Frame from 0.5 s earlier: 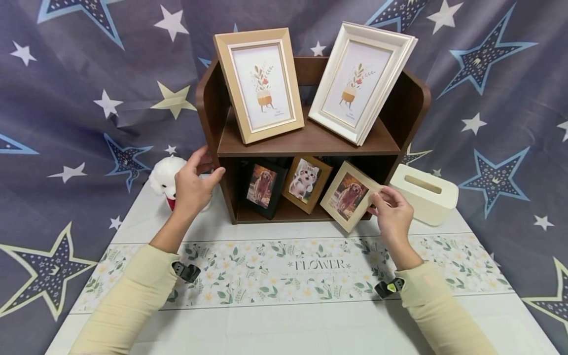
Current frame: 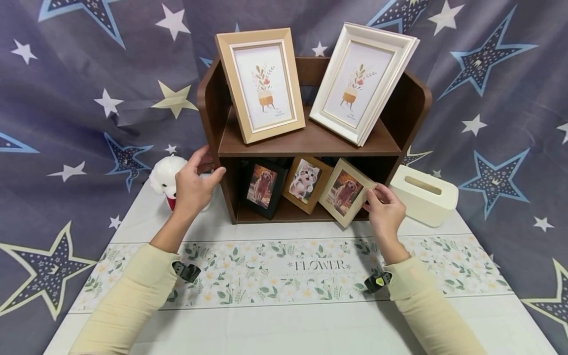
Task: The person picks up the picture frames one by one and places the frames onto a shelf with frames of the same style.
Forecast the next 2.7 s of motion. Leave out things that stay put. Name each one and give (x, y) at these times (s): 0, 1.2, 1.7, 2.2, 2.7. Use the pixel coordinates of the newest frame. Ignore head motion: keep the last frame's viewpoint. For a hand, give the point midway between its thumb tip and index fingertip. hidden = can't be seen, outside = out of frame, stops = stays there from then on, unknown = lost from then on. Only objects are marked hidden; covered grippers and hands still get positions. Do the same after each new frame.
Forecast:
small beige frame with dog photo: (346, 192) (342, 186) stops
right hand: (364, 186) (359, 176) (355, 175) stops

